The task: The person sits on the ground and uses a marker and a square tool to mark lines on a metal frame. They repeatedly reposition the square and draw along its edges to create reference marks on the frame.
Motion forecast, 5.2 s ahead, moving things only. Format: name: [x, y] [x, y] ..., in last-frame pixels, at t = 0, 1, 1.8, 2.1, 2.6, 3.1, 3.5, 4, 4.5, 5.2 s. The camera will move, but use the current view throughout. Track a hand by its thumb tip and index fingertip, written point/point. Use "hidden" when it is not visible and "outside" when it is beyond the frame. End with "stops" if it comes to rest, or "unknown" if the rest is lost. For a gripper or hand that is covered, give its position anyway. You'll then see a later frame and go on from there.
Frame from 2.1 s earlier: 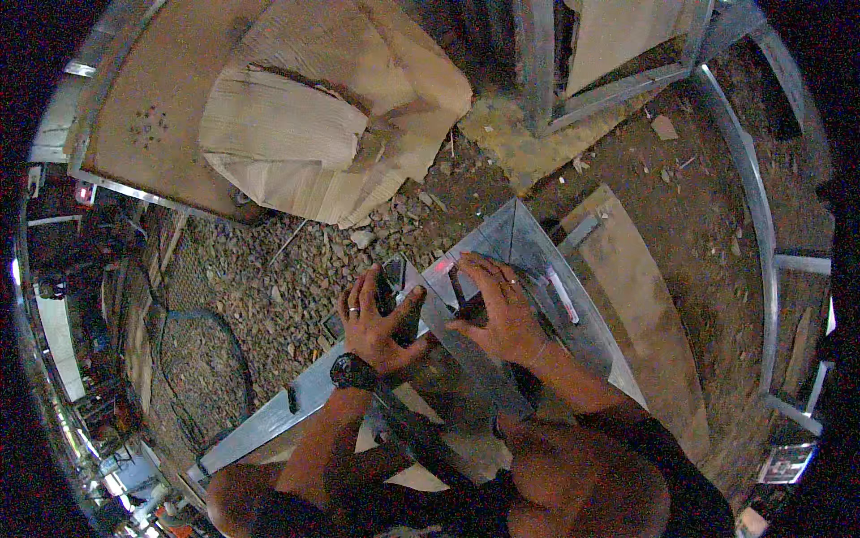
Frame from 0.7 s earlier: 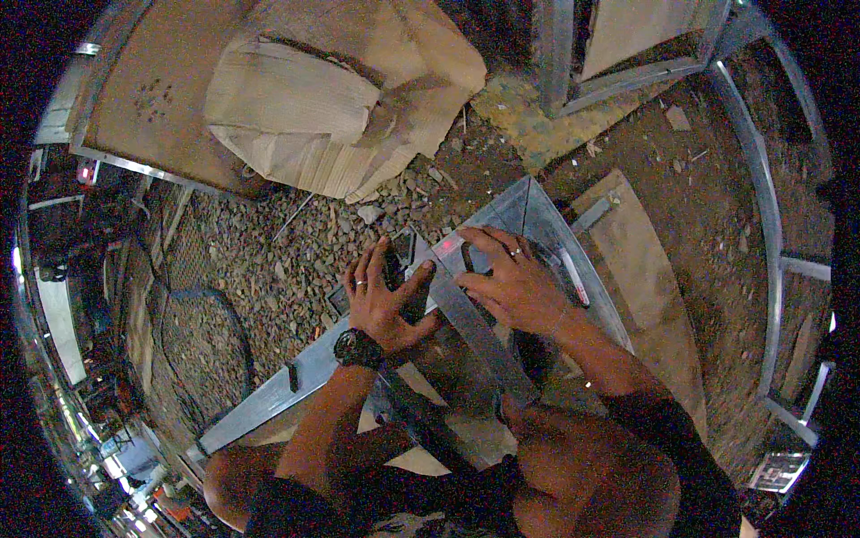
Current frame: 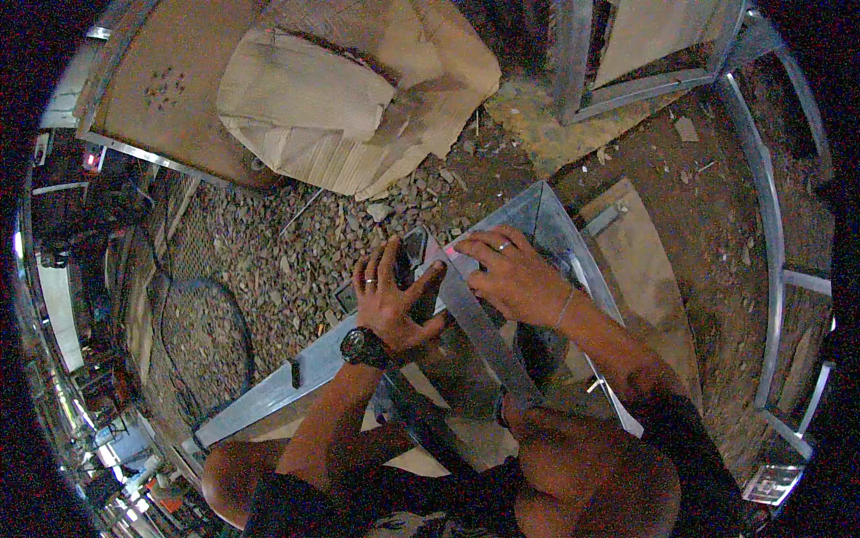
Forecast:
right hand: [482, 293]/[479, 285] [487, 295]/[477, 285] [486, 294]/[477, 287] [482, 294]/[474, 286] [490, 266]/[488, 247] [486, 261]/[486, 245] stops

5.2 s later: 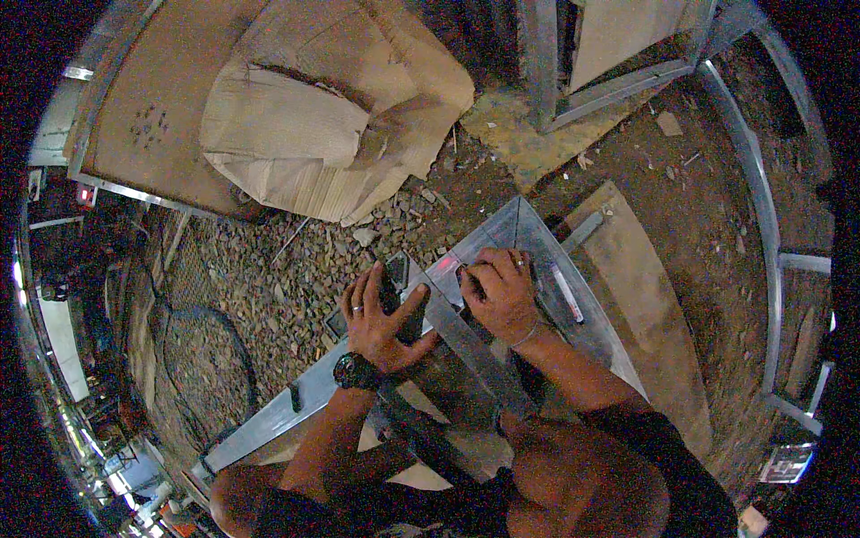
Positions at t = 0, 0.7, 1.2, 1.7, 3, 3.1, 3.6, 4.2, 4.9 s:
right hand: [467, 275]/[472, 270] [480, 314]/[484, 293] [474, 321]/[457, 304] [475, 319]/[460, 305] [468, 320]/[454, 303] [468, 321]/[453, 303] [471, 322]/[455, 305] [479, 314]/[461, 300] [479, 318]/[459, 301]

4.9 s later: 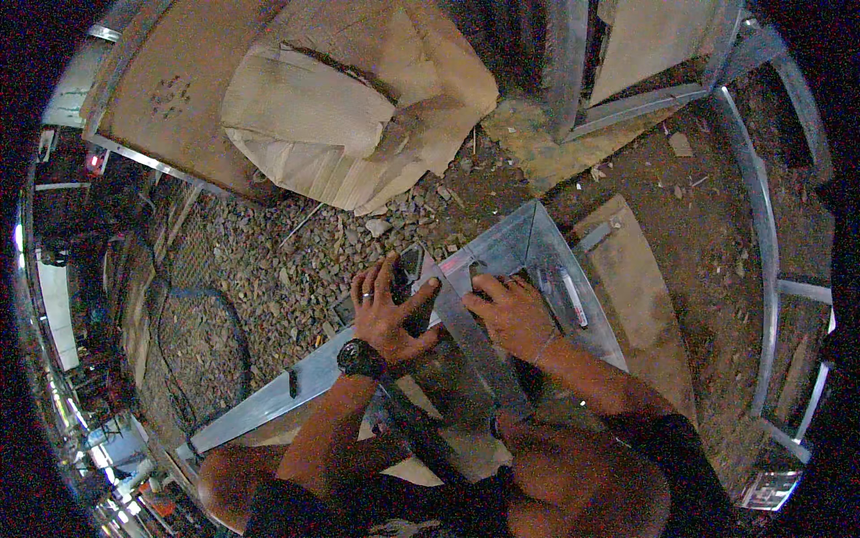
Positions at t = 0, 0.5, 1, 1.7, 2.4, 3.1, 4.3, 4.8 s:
white marker pen: [574, 299] [574, 299] [574, 299] [574, 299] [574, 299] hidden [488, 305] [466, 288]
small dark bent metal piece: [474, 270] [474, 271] [474, 271] [469, 273] [471, 272] [500, 231] [502, 243] [502, 243]
right hand: [484, 316]/[467, 297] [484, 315]/[468, 297] [484, 316]/[469, 298] [475, 318]/[462, 301] [480, 319]/[462, 300] [504, 271]/[494, 256] [503, 317]/[509, 299] [473, 304]/[475, 289]

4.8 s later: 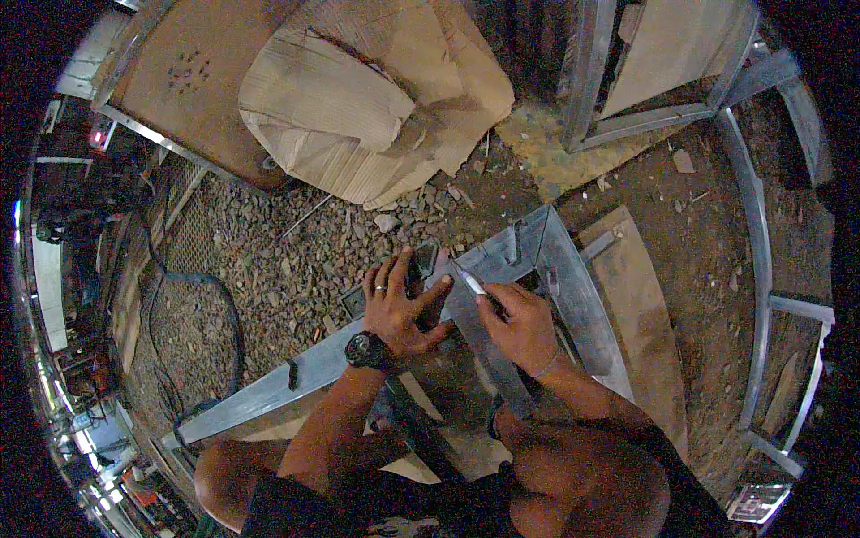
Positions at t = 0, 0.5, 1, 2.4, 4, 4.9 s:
metal try square: [466, 316] [465, 316] [466, 316] [443, 330] stops
white marker pen: [476, 286] [476, 294] [518, 282] hidden [582, 312] [582, 312]
small dark bent metal piece: [513, 243] [513, 243] [513, 243] hidden [454, 287] [458, 295]
left hand: [445, 325]/[448, 280] [446, 324]/[448, 280] [445, 325]/[448, 282] [421, 338]/[422, 294] stops
right hand: [482, 303]/[484, 288] [483, 311]/[485, 298] [522, 302]/[529, 290] [478, 303]/[479, 250] [457, 329]/[446, 295] [457, 328]/[457, 270]

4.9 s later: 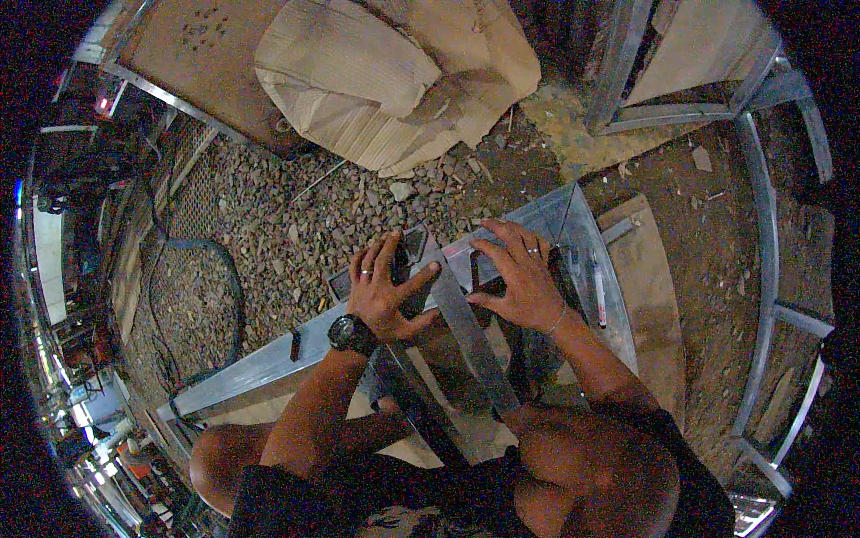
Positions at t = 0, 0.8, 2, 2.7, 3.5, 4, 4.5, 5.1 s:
right hand: [472, 303]/[476, 242] [470, 304]/[482, 242] [475, 300]/[476, 248] [476, 301]/[480, 236] [590, 286]/[605, 269] [496, 270]/[495, 254] [495, 275]/[486, 257] [494, 274]/[486, 254]

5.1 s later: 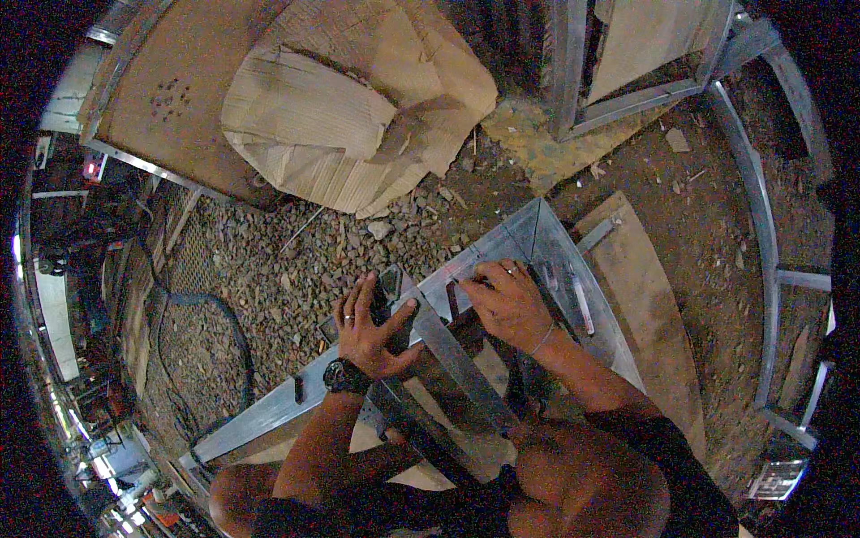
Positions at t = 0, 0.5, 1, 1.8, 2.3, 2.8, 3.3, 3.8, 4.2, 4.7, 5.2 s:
white marker pen: [583, 307] [583, 307] [583, 307] [583, 307] [583, 307] [591, 299] [468, 317] [436, 300] [440, 307] [442, 317] [613, 304]
right hand: [476, 300]/[465, 282] [456, 332]/[438, 285] [456, 331]/[441, 287] [476, 316]/[480, 280] [478, 314]/[477, 288] [588, 307]/[602, 293] [488, 330]/[483, 309] [451, 318]/[447, 296] [452, 328]/[449, 308] [461, 338]/[455, 316] [609, 305]/[624, 295]

